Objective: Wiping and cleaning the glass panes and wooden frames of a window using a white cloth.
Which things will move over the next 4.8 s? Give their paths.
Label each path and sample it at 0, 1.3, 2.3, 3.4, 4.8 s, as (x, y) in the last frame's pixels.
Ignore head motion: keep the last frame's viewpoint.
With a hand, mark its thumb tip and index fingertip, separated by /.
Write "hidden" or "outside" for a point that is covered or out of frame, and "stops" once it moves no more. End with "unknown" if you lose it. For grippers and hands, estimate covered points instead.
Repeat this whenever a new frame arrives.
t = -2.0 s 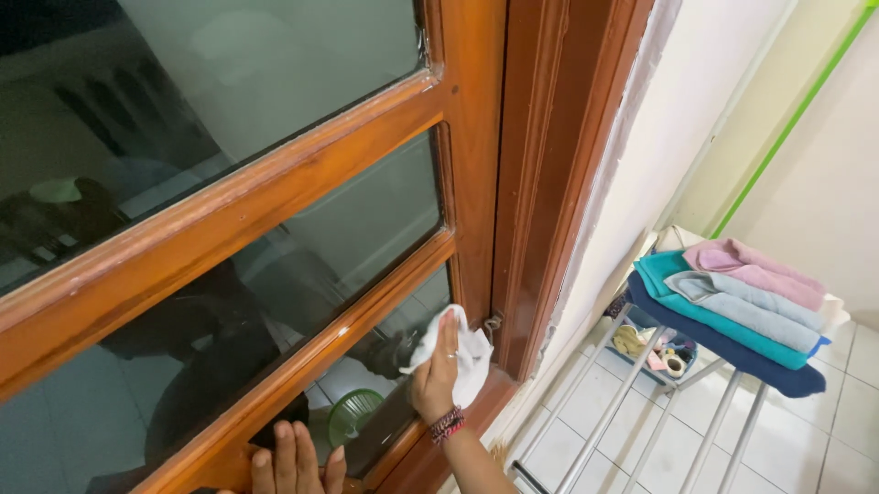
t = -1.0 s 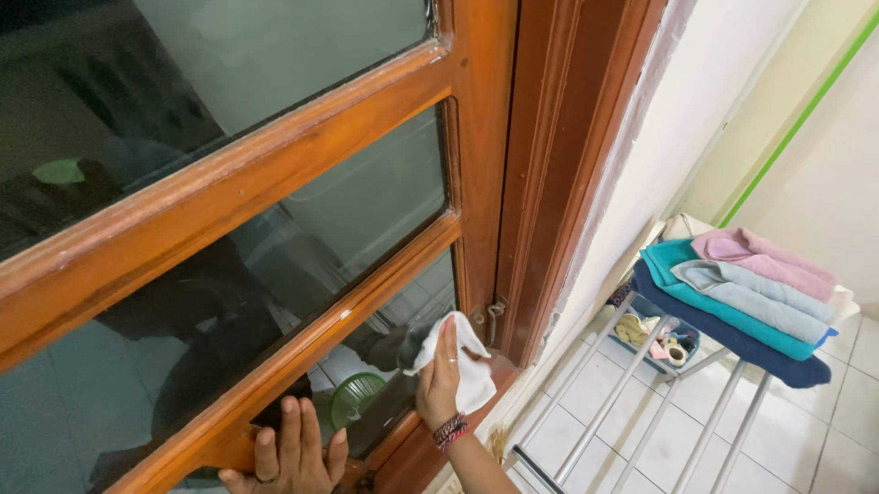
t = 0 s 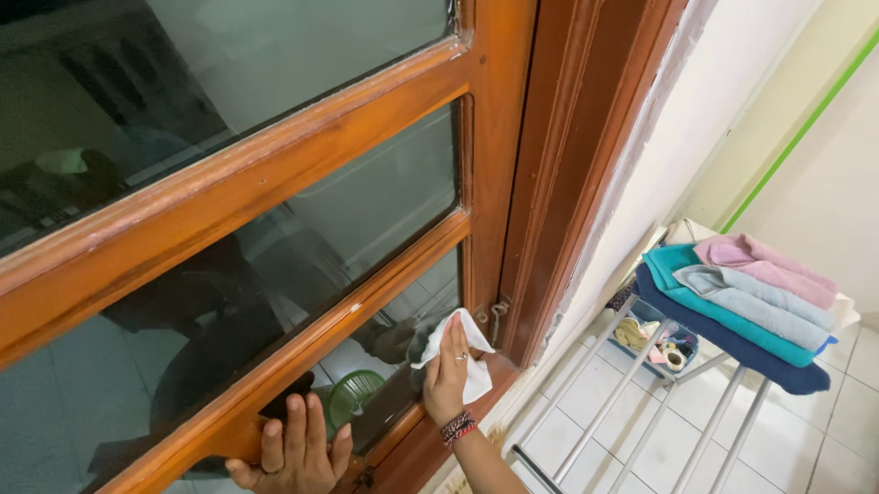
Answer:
white cleaning cloth: (460, 354) (458, 340) (443, 318) (420, 391) (436, 356)
left hand: (345, 431)/(308, 395) (342, 431)/(306, 394) (339, 428)/(303, 394) (324, 450)/(305, 405) (337, 443)/(331, 415)
right hand: (439, 351)/(449, 318) (438, 334)/(446, 298) (411, 317)/(415, 272) (401, 380)/(418, 346) (403, 331)/(422, 286)

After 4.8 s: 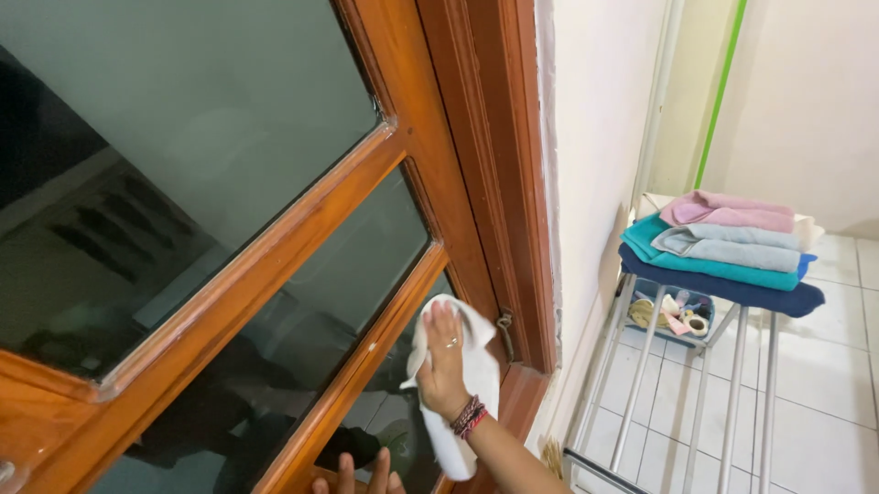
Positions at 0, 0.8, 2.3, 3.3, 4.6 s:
white cleaning cloth: (457, 365) (448, 350) (444, 378) (438, 338) (431, 400)
left hand: (395, 475)/(383, 450) (390, 472)/(386, 468) (379, 466)/(375, 455) (378, 463)/(374, 462) (383, 477)/(370, 448)
right hand: (423, 353)/(428, 309) (422, 350)/(423, 309) (425, 384)/(427, 347) (420, 346)/(424, 308) (414, 408)/(409, 368)

